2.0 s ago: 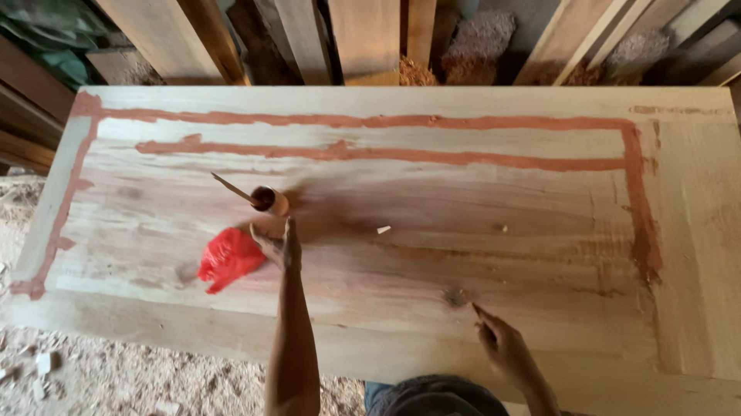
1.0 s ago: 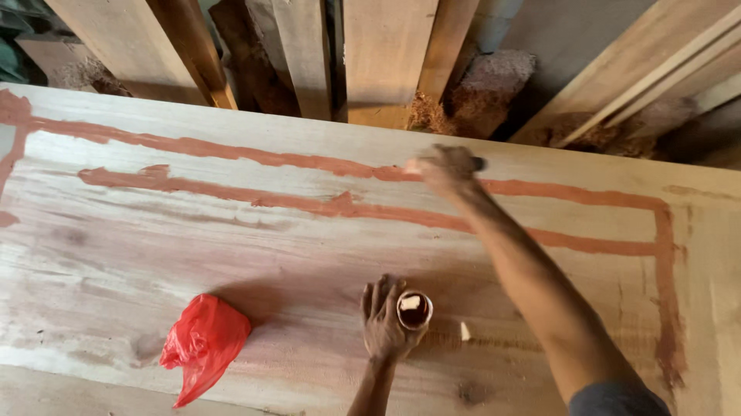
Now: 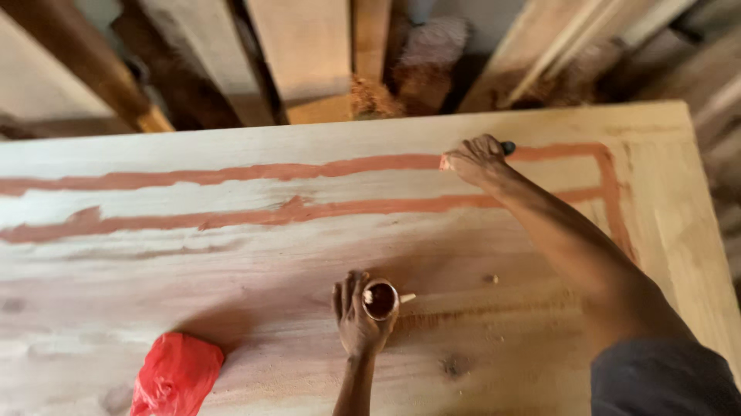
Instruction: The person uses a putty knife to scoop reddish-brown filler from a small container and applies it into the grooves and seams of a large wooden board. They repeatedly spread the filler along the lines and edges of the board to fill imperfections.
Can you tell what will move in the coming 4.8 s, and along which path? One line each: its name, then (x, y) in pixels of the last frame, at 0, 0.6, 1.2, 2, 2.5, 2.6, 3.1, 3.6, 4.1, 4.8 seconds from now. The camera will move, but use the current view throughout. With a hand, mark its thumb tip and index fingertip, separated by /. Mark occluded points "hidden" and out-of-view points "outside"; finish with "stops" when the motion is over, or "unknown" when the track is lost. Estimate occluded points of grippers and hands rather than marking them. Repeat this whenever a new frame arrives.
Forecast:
putty knife with black handle: (476, 155) (533, 394) (660, 277) (634, 265) (640, 342) (646, 348) (683, 312) (638, 327) (691, 371) (662, 368)
small filler cup with stirring stick: (380, 300) (365, 296) (515, 302) (506, 299) (508, 300) (510, 296) (510, 295) (505, 296) (504, 293) (492, 291)
left hand: (396, 301)/(363, 276) (387, 292)/(357, 272) (533, 302)/(510, 279) (524, 298)/(495, 276) (525, 299)/(496, 279) (527, 298)/(498, 277) (528, 299)/(501, 279) (522, 297)/(497, 278) (521, 295)/(492, 280) (512, 294)/(478, 278)
right hand: (450, 162)/(445, 166) (546, 386)/(530, 372) (638, 279)/(626, 262) (620, 259)/(616, 258) (633, 339)/(631, 335) (649, 352)/(640, 344) (669, 304)/(646, 295) (639, 324)/(618, 312) (676, 370)/(659, 348) (649, 354)/(626, 333)

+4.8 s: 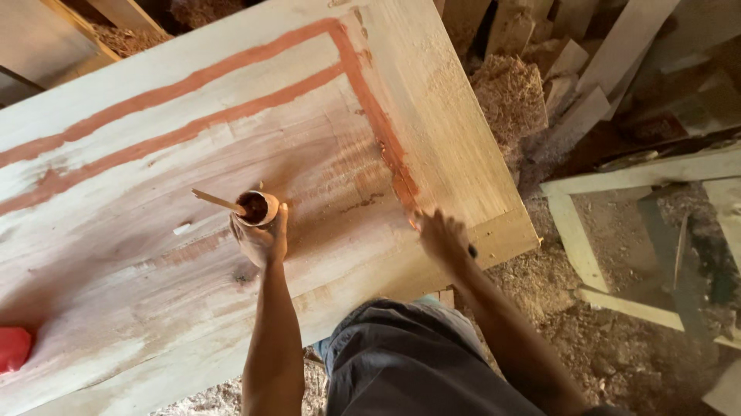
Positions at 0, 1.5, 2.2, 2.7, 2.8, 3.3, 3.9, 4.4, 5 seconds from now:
putty knife with black handle: (440, 232) (449, 235) (436, 136) (407, 163) (417, 174) (438, 138) (453, 131) (427, 129) (397, 123)
small filler cup with stirring stick: (257, 209) (291, 194) (325, 177) (326, 176) (327, 178) (323, 174) stops
left hand: (283, 206)/(236, 200) (316, 193)/(272, 186) (343, 177)/(300, 162) (346, 178)/(298, 162) (346, 178)/(300, 162) (343, 176)/(300, 159) stops
right hand: (426, 224)/(410, 212) (439, 233)/(429, 228) (416, 142)/(410, 139) (389, 156)/(388, 138) (404, 178)/(408, 166) (429, 134)/(417, 126) (420, 142)/(424, 141) (417, 135)/(401, 139) (395, 122)/(390, 115)

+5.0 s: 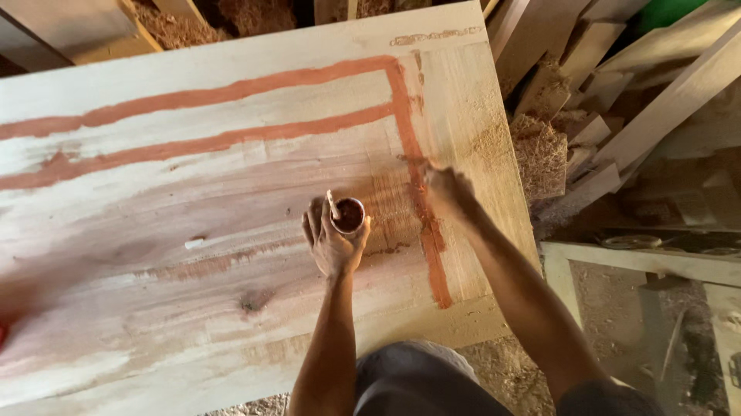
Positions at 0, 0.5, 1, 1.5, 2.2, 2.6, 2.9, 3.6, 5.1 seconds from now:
putty knife with black handle: (434, 176) (461, 232) (452, 235) (439, 180) (467, 258) (444, 187) (437, 184) (434, 226) (390, 234)
left hand: (366, 219)/(325, 194) (365, 220)/(325, 195) (366, 219)/(325, 196) (367, 221)/(328, 198) (364, 220)/(326, 200) (348, 218)/(306, 206) (353, 218)/(310, 204) (360, 220)/(324, 199) (364, 228)/(330, 203)
right hand: (433, 175)/(428, 166) (452, 229)/(448, 214) (443, 234)/(439, 211) (423, 180)/(430, 184) (448, 252)/(451, 240) (443, 194)/(439, 178) (429, 183)/(427, 172) (427, 232)/(428, 207) (397, 240)/(376, 227)

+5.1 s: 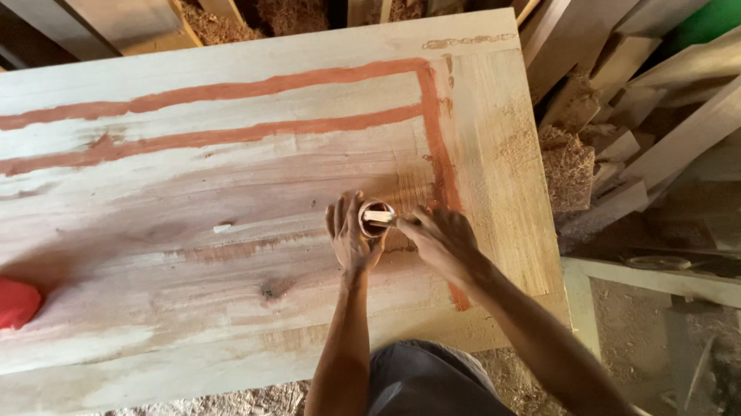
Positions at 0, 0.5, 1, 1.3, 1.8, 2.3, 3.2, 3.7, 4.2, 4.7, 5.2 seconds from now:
putty knife with black handle: (415, 226) (403, 228) (409, 226) (420, 219) (465, 189) (481, 179) (451, 192) (474, 268) (450, 196) (465, 270) (461, 190)
small filler cup with stirring stick: (375, 220) (375, 221) (379, 217) (377, 213) (374, 209) stops
right hand: (422, 232)/(401, 219) (400, 229)/(402, 231) (401, 228)/(397, 226) (422, 226)/(417, 222) (466, 201)/(454, 188) (486, 180)/(462, 166) (445, 193)/(441, 182) (466, 267)/(463, 252) (442, 199)/(439, 185) (457, 263)/(452, 247) (458, 195)/(448, 180)

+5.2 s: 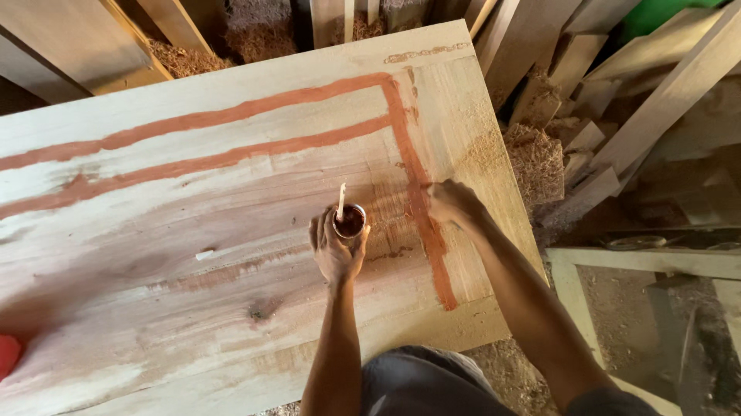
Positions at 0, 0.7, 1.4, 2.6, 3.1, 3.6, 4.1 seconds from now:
putty knife with black handle: (440, 194) (454, 265) (475, 266) (501, 343) (504, 345) (519, 392) (498, 332)
small filler cup with stirring stick: (348, 221) (346, 225) (324, 267) (339, 262) stops
left hand: (364, 225)/(332, 208) (364, 231)/(331, 209) (343, 266)/(307, 248) outside outside outside (471, 383)/(456, 334)
right hand: (437, 199)/(427, 186) (436, 252)/(442, 261) (457, 253)/(459, 252) (494, 318)/(482, 291) (505, 323)/(492, 301) (524, 374)/(507, 352) (496, 330)/(497, 310)

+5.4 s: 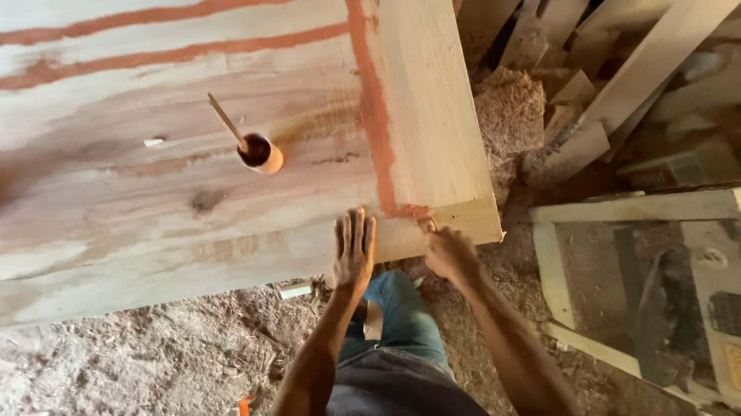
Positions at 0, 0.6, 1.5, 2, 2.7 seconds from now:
putty knife with black handle: (435, 238) (452, 227) (449, 233) (429, 235) (398, 212)
left hand: (366, 239)/(367, 218) (364, 241)/(366, 218) (362, 242)/(363, 216) (362, 246)/(364, 219) (335, 222)/(310, 202)
right hand: (427, 235)/(429, 210) (442, 229)/(440, 208) (441, 246)/(448, 220) (423, 243)/(429, 220) (398, 223)/(394, 207)

